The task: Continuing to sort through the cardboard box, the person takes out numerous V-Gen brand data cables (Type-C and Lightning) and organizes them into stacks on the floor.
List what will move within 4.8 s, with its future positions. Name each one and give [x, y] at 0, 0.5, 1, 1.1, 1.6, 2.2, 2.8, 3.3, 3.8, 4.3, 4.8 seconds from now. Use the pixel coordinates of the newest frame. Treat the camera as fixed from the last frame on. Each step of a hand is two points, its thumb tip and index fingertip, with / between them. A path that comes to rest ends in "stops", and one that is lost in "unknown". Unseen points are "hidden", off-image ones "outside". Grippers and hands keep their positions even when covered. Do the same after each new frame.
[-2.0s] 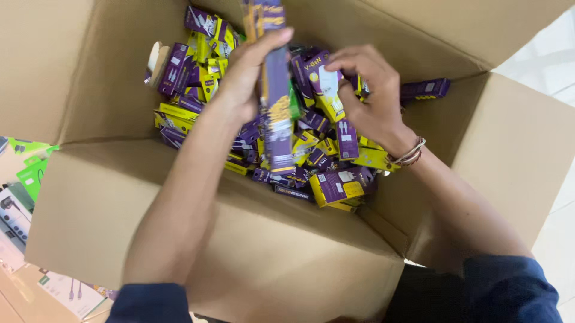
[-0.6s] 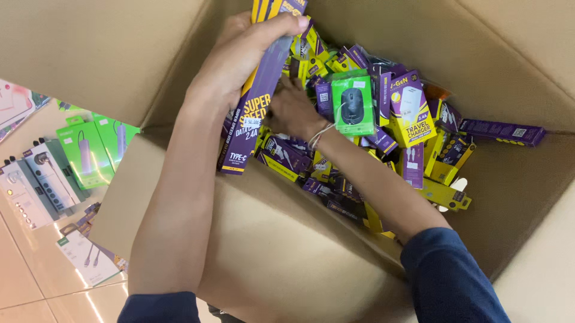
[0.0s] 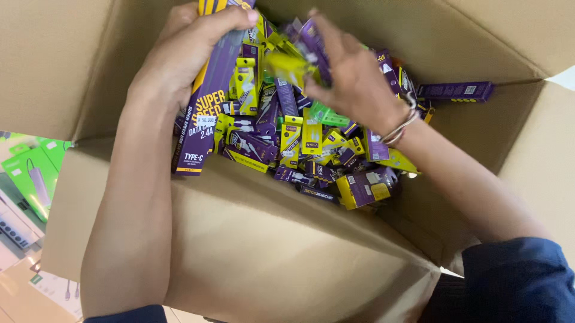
bundle of purple Type-C cable boxes: [207, 90] [217, 92] [273, 132] [278, 132] [307, 116] [308, 118] [275, 106] [277, 111] [289, 116] [290, 114] [287, 104]
purple Super Speed Type-C cable box: [319, 194] [329, 183] [345, 167] [369, 162] [440, 103] [324, 116] [291, 103] [292, 106] [307, 112] [307, 112] [304, 100]
purple Super Speed Type-C cable box: hidden hidden hidden hidden hidden hidden hidden hidden hidden [367, 149] [410, 72]
purple USB Lightning cable box: hidden hidden hidden hidden hidden hidden hidden [375, 139] [347, 145] stops
left hand: [255, 21]/[252, 22] [268, 32]/[268, 27] [335, 123]/[317, 112] [336, 120]/[319, 114] [313, 56]/[298, 85] [348, 86]/[325, 63] [308, 61]/[300, 53] [305, 60]/[284, 55] [327, 84]/[308, 75] [327, 87]/[313, 74] [321, 74]/[303, 57]
right hand: [306, 81]/[315, 18] [317, 197]/[292, 189] [352, 173]/[333, 141] [383, 177]/[384, 138] [446, 169]/[478, 179] [362, 169]/[357, 169] [288, 177]/[259, 172] [400, 120]/[409, 92] [327, 202]/[322, 162] [344, 133]/[353, 123] [493, 60]/[474, 73]

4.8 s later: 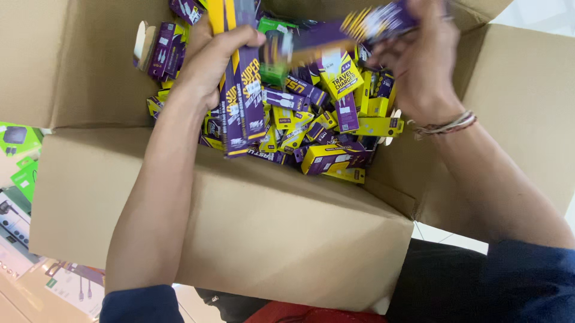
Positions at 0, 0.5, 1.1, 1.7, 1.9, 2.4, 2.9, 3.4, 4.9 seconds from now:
bundle of purple Type-C cable boxes: [237, 76] [254, 70] [258, 73] [205, 97] [133, 165] outside outside [114, 269] [109, 246]
purple Super Speed Type-C cable box: [251, 70] [263, 70] hidden hidden hidden hidden hidden hidden hidden
purple Super Speed Type-C cable box: [346, 31] [285, 55] [281, 63] [219, 86] [150, 153] outside outside [112, 261] [107, 245]
left hand: [261, 44]/[244, 31] [264, 17]/[260, 16] [267, 19]/[266, 13] [182, 57]/[203, 41] [93, 131]/[128, 93] outside outside/[19, 315] [72, 291]/[108, 247] [120, 264]/[119, 251]
right hand: [414, 6]/[404, 23] [281, 110]/[292, 119] [284, 118]/[316, 125] [238, 138]/[224, 71] [178, 216]/[153, 131] outside outside [156, 284]/[134, 258] [133, 261]/[128, 247]

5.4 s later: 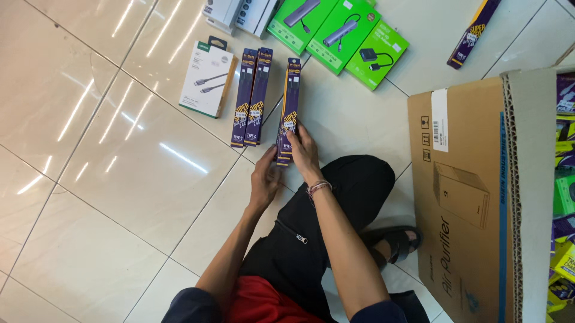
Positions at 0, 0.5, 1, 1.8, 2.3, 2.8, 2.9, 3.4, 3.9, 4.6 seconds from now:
bundle of purple Type-C cable boxes: [289, 109] [287, 111] [286, 107] [284, 110] [285, 109] [275, 103] [273, 102] [274, 101] [269, 99] [268, 103]
purple Super Speed Type-C cable box: [291, 108] [290, 108] [288, 106] [283, 108] [285, 109] [275, 103] [274, 102] [274, 103] [269, 99] [269, 103]
left hand: [279, 173]/[276, 147] [288, 172]/[277, 149] [287, 166]/[276, 140] [304, 175]/[272, 132] [294, 166]/[276, 130] [282, 172]/[265, 149] [281, 175]/[262, 151] [215, 128]/[227, 112] [228, 117]/[243, 102] [261, 126]/[260, 138]
right hand: [287, 134]/[293, 124] [288, 135]/[291, 123] [285, 134]/[293, 117] [287, 138]/[291, 122] [279, 140]/[286, 127] [273, 132]/[277, 119] [274, 131]/[277, 119] [281, 123]/[285, 113] [270, 126]/[273, 110] [294, 127]/[289, 131]

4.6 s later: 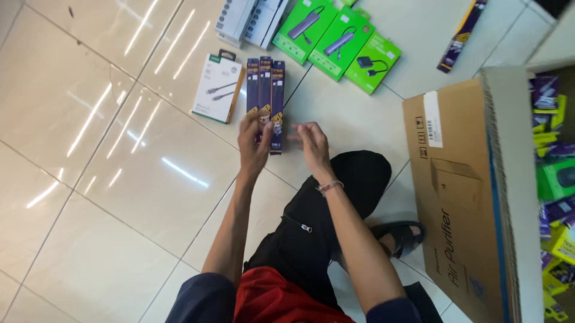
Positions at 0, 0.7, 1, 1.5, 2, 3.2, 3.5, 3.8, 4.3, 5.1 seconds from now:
bundle of purple Type-C cable boxes: [277, 106] [270, 93] stops
purple USB Lightning cable box: hidden [527, 186] [527, 186] [527, 186] [527, 186] outside outside outside outside [342, 116]
purple Super Speed Type-C cable box: hidden hidden hidden hidden hidden outside outside outside outside [359, 183]
purple and yellow travel charger box: hidden outside outside outside outside [569, 238] stops
left hand: [270, 127]/[269, 139] [503, 161]/[472, 174] outside [573, 177]/outside outside/[574, 150] [564, 212]/outside outside outside outside [399, 92]/[389, 86]
right hand: [300, 127]/[295, 132] [516, 247]/[486, 232] outside outside outside outside outside outside outside [337, 314]/[355, 246]

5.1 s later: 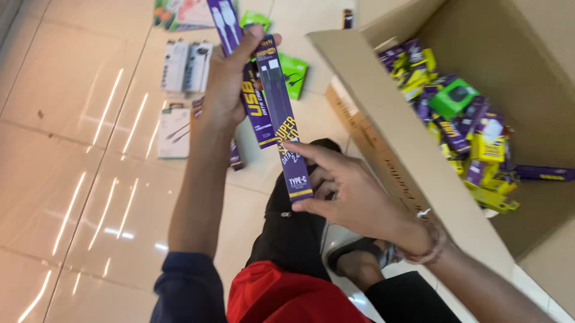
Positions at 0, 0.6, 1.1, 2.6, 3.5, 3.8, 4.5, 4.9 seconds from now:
purple USB Lightning cable box: [244, 67] [239, 163] [244, 158] [240, 154] [520, 100] [497, 81] [465, 76] [479, 66]
purple Super Speed Type-C cable box: [283, 118] [251, 131] [244, 115] [234, 115] [234, 115] [234, 115] hidden hidden
purple USB Lightning cable box: [474, 130] [474, 130] [474, 130] [474, 130] [474, 130] [474, 130] [487, 124] [542, 103]
left hand: [263, 34]/[265, 41] [247, 144]/[245, 146] [251, 143]/[250, 149] [227, 133]/[243, 138] [555, 82]/[534, 76] [550, 66]/[524, 77] [495, 64]/[477, 75] [506, 44]/[491, 66]
right hand: [298, 211]/[285, 146] [255, 165]/[249, 149] [251, 145]/[249, 132] [259, 144]/[250, 145] [541, 185]/[521, 184] [558, 169]/[538, 158] [524, 134]/[502, 139] [549, 144]/[542, 128]

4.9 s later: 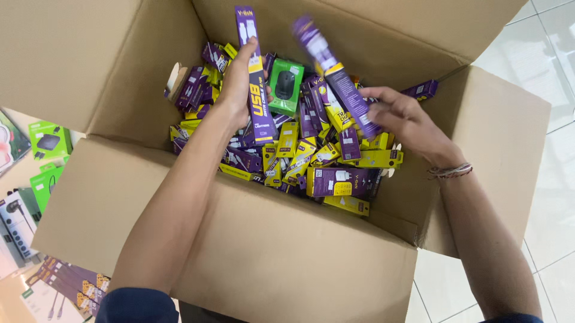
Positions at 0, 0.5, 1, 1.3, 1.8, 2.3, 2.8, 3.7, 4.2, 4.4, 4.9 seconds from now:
purple USB Lightning cable box: [255, 76] [291, 70] [294, 91] [297, 113] [295, 106] [299, 112] [297, 110] [311, 114] [303, 105] [303, 105] [311, 98]
purple USB Lightning cable box: [336, 78] [286, 70] [285, 87] [290, 108] [285, 104] [288, 109] [286, 109] hidden hidden hidden hidden
purple USB Lightning cable box: hidden hidden hidden hidden hidden hidden [335, 136] [304, 101] [290, 95] [291, 93] [292, 87]
purple and yellow travel charger box: [341, 182] [341, 182] [341, 182] [333, 177] [334, 114] [384, 106] [384, 106] [384, 106] hidden hidden hidden
left hand: [255, 45]/[267, 67] [315, 55]/[312, 63] [313, 63]/[307, 83] [324, 99]/[316, 93] [317, 84]/[312, 82] [327, 94]/[321, 91] [327, 89]/[322, 87] [335, 83]/[332, 96] [323, 72]/[320, 85] [325, 82]/[323, 88] [313, 89]/[315, 86]
right hand: [369, 119]/[357, 101] [294, 145]/[295, 117] [325, 189]/[305, 168] [316, 175]/[322, 160] [345, 93]/[356, 90] [327, 164]/[306, 146] [350, 102]/[341, 94] [366, 202]/[359, 192] [365, 105]/[362, 132] [368, 94]/[361, 102] [365, 71]/[340, 87]

